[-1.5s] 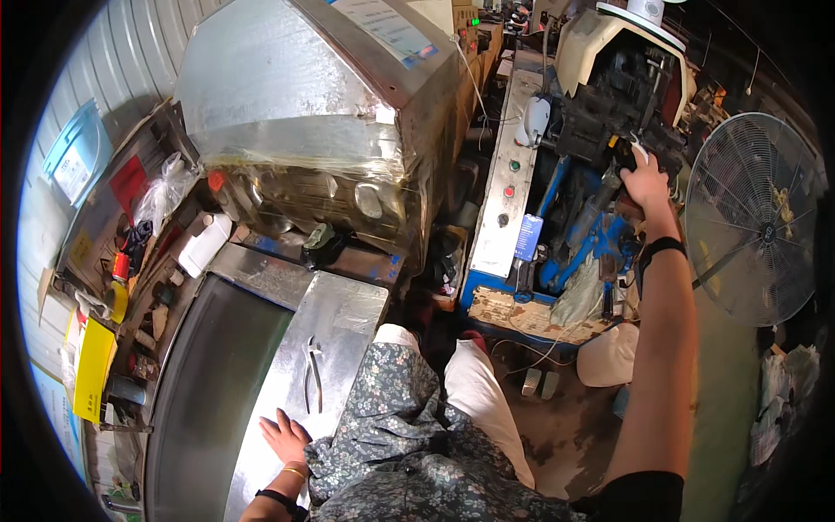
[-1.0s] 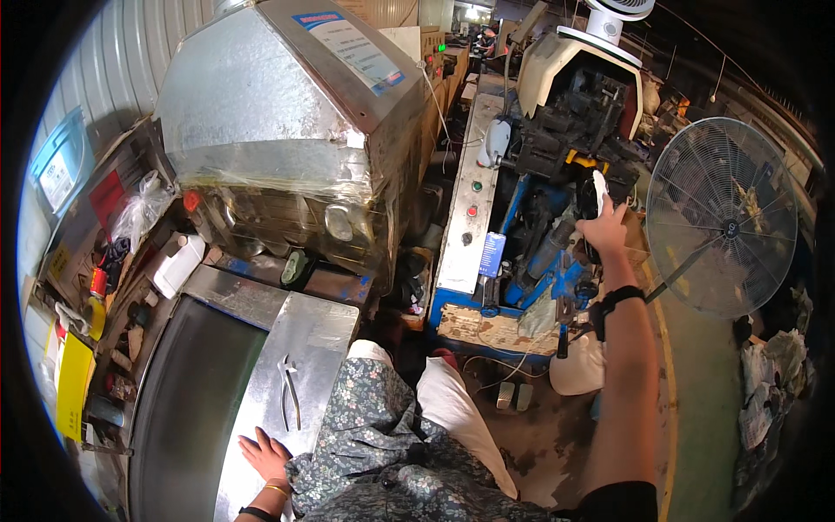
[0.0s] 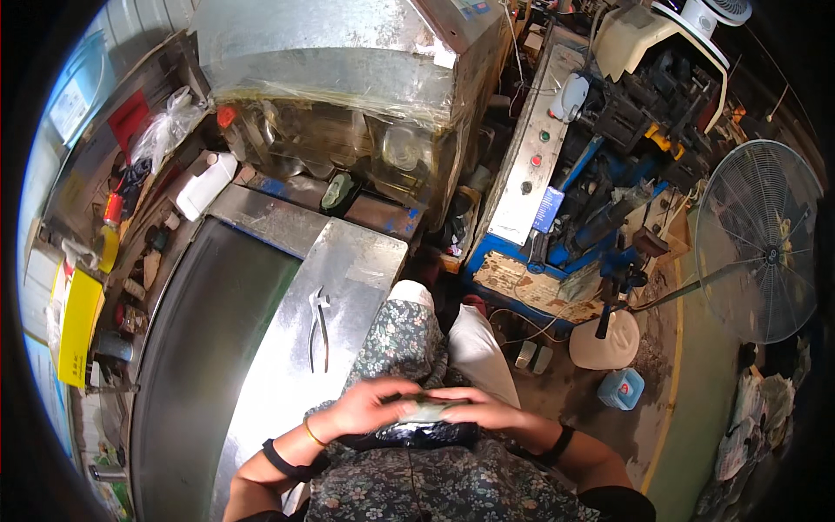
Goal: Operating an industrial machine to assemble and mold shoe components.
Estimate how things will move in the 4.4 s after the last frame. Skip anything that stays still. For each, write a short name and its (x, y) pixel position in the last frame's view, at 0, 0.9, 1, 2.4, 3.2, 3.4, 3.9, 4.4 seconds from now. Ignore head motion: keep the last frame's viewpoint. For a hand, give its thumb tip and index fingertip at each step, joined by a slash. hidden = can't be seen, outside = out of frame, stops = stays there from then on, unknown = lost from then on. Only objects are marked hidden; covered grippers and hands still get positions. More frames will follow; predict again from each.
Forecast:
black shoe on a green last with white insole: (420, 420) (358, 200) stops
black shoe on a green last with white insole: hidden hidden hidden (250, 505) (250, 372) (399, 351) (423, 380) (422, 371)
left hand: (406, 402)/(409, 382) (294, 364)/(283, 342) (271, 373)/(261, 351) (184, 506)/(183, 512) (263, 422)/(258, 407) (368, 446)/(394, 405) (419, 312)/(436, 326) (420, 354)/(402, 318)
right hand: (444, 412)/(429, 393) (373, 402)/(366, 397) (372, 401)/(366, 396) (372, 391)/(367, 388) (356, 337)/(350, 325) (413, 277)/(411, 263) (416, 371)/(422, 350) (435, 377)/(432, 367)

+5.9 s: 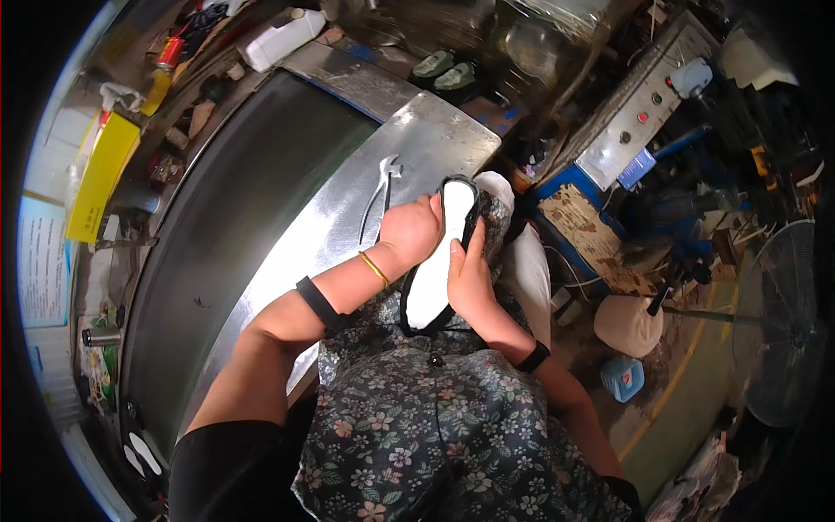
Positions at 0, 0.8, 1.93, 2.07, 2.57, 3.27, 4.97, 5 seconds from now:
black shoe on a green last with white insole: (440, 258) (450, 265) (420, 259) (416, 241) (663, 208) (738, 200) (759, 217) (759, 217)
left hand: (437, 211)/(425, 216) (459, 187)/(458, 198) (386, 268)/(384, 250) (375, 218)/(413, 224) (444, 297)/(452, 278) (457, 301)/(461, 287) (521, 257)/(529, 233) (518, 255)/(526, 235)
right hand: (455, 247)/(484, 220) (471, 179)/(469, 182) (436, 264)/(441, 244) (442, 240)/(443, 219) (662, 270)/(690, 232) (725, 220)/(745, 202) (608, 210)/(612, 202) (610, 210)/(613, 203)

